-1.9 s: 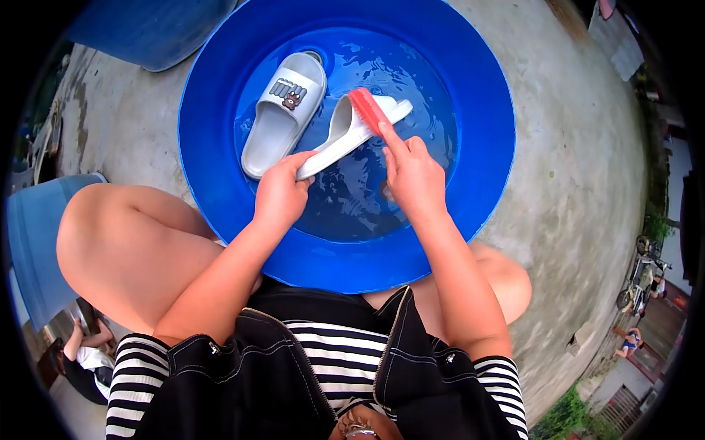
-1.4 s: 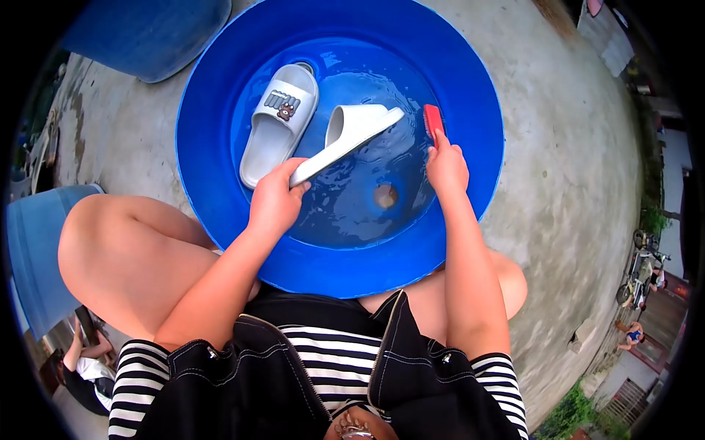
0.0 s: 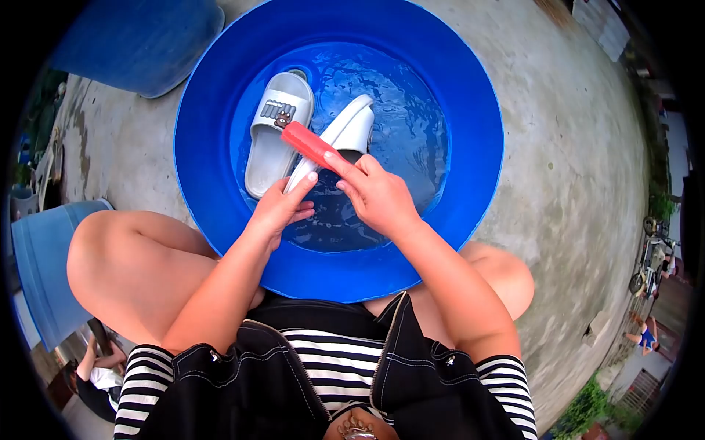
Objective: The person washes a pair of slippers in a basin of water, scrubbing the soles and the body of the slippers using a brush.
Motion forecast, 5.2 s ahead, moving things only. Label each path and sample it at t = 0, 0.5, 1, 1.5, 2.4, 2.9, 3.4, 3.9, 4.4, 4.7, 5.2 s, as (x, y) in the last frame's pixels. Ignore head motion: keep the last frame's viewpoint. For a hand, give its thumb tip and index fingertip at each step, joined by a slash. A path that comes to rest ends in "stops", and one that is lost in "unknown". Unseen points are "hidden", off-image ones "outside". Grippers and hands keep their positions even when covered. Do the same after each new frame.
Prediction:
white slipper with bear design: (336, 137) (332, 144) (340, 149) (337, 145) (324, 150) (325, 151) (327, 136) (315, 137) (320, 137) (339, 153) (328, 144)
red scrub brush: (312, 146) (330, 132) (385, 110) (420, 122) (346, 155) (339, 158) (344, 156) (376, 169) (334, 174) (363, 151) (335, 160)
left hand: (312, 170)/(301, 180) (315, 178)/(307, 193) (323, 179)/(307, 189) (316, 177)/(305, 190) (291, 160)/(324, 186) (300, 163)/(326, 190) (312, 170)/(308, 184) (293, 158)/(309, 181) (312, 174)/(310, 166) (326, 198)/(321, 181) (319, 192)/(310, 173)
right hand: (344, 184)/(332, 153) (358, 166)/(351, 141) (399, 140)/(397, 119) (418, 142)/(422, 125) (362, 190)/(362, 165) (358, 186)/(356, 164) (377, 183)/(365, 160) (390, 183)/(386, 169) (348, 205)/(342, 178) (360, 180)/(367, 156) (335, 201)/(343, 169)

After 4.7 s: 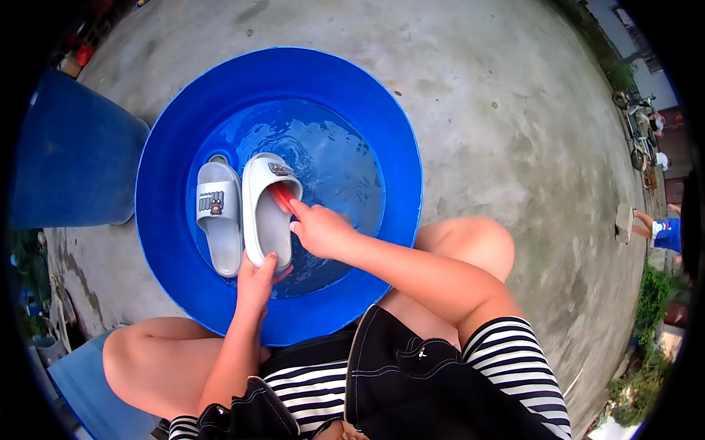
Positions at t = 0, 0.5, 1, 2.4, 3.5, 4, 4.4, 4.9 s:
white slipper with bear design: (268, 211) (254, 209) (262, 213) (272, 204) (279, 203) (284, 208) (285, 208) (264, 201)
red scrub brush: (285, 199) (265, 219) (278, 212) (291, 194) (299, 194) (301, 177) (299, 177) (276, 205)
left hand: (273, 253)/(266, 240) (265, 251)/(253, 239) (276, 257)/(265, 248) (276, 257)/(261, 246) (283, 261)/(268, 244) (288, 262)/(275, 245) (290, 263)/(276, 244) (272, 254)/(259, 239)
right hand: (293, 225)/(293, 200) (279, 253)/(277, 223) (289, 244)/(291, 218) (292, 221)/(298, 195) (296, 217)/(303, 201) (299, 212)/(307, 198) (295, 214)/(303, 203) (284, 237)/(285, 201)

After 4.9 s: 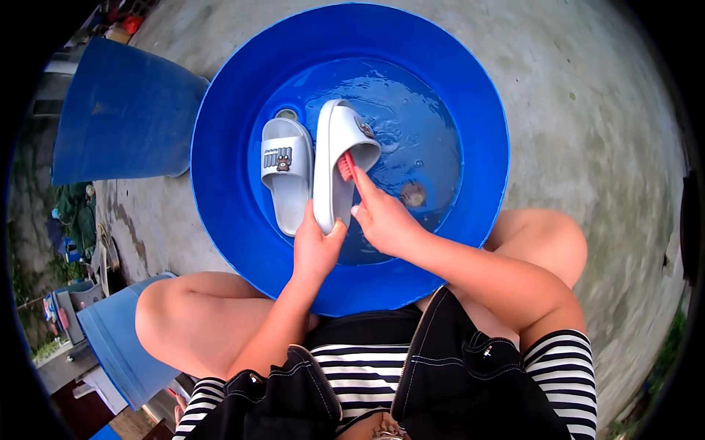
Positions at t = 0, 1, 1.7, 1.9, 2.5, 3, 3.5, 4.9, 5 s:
white slipper with bear design: (337, 163) (322, 160) (335, 162) (333, 165) (349, 164) (330, 158) (336, 175) (299, 151) (301, 145)
red scrub brush: (349, 168) (335, 177) (351, 169) (350, 175) (369, 162) (352, 198) (375, 174) (329, 174) (356, 155)
left hand: (340, 219)/(326, 202) (332, 216)/(316, 197) (334, 217)/(320, 201) (337, 222)/(323, 207) (346, 222)/(331, 205) (317, 216)/(297, 186) (334, 216)/(344, 203) (324, 205)/(310, 203) (314, 203)/(299, 201)
right hand: (355, 203)/(360, 165) (345, 222)/(344, 177) (354, 212)/(362, 180) (358, 212)/(363, 184) (368, 195)/(376, 165) (366, 218)/(369, 197) (409, 195)/(395, 169) (366, 216)/(363, 188) (394, 184)/(391, 168)

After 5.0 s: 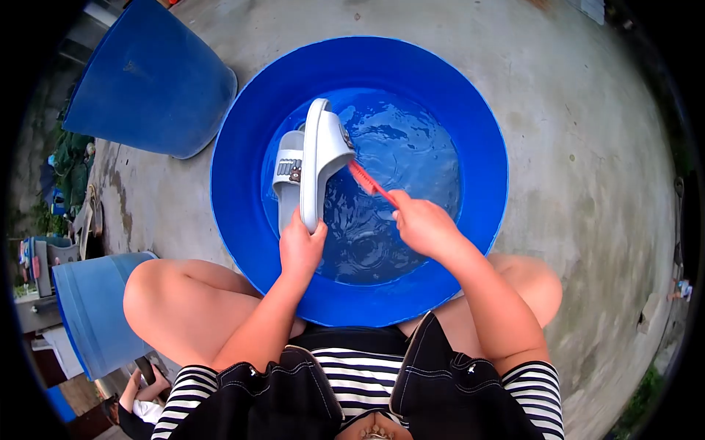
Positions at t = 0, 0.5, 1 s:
white slipper with bear design: (319, 162) (317, 171) (326, 181)
red scrub brush: (370, 183) (444, 145) (368, 153)
left hand: (321, 219)/(306, 213) (317, 219)/(308, 223) (334, 225)/(334, 222)
right hand: (399, 216)/(398, 200) (447, 171)/(450, 160) (393, 172)/(392, 158)

